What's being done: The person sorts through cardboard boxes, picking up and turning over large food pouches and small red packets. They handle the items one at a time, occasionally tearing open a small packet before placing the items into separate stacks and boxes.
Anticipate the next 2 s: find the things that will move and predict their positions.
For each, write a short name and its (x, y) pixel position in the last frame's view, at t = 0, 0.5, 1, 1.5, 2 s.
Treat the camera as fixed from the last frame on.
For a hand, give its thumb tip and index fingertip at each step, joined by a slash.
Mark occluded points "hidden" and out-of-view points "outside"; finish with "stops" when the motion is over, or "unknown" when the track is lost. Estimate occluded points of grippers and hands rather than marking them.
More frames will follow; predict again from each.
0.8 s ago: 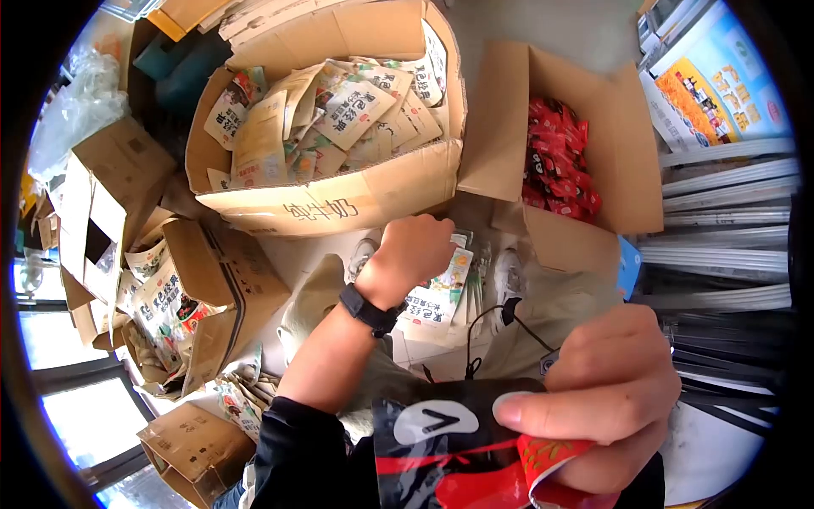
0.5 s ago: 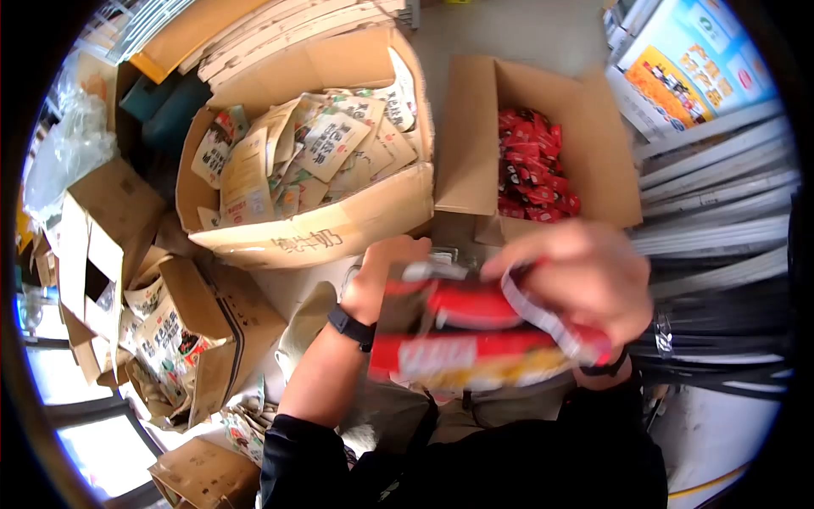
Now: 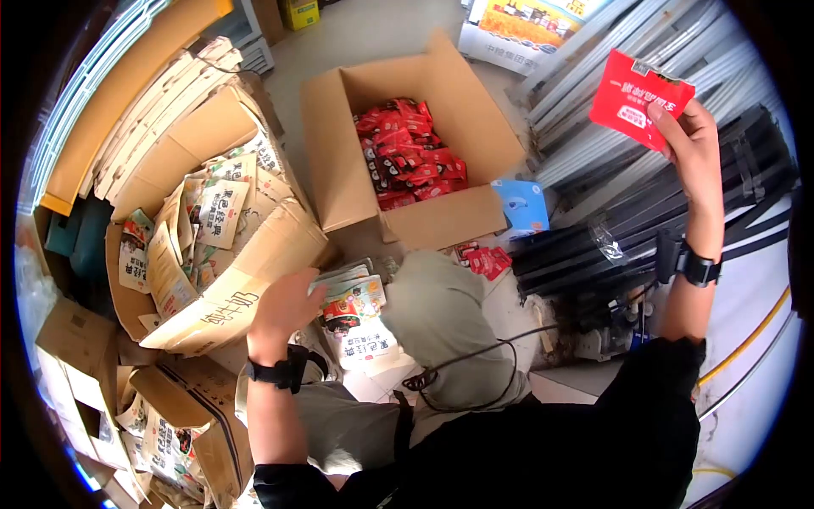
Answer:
small flat red label packet: (640, 101) (597, 212) (489, 260) (486, 257) hidden
left hand: (323, 285)/(316, 276) (320, 286)/(313, 274) (320, 287)/(313, 277) (320, 278)/(312, 271) (299, 293)/(291, 286)
right hand: (652, 104)/(645, 95) (602, 209)/(609, 213) (490, 264)/(491, 266) (513, 240)/(518, 242) (565, 80)/(497, 57)

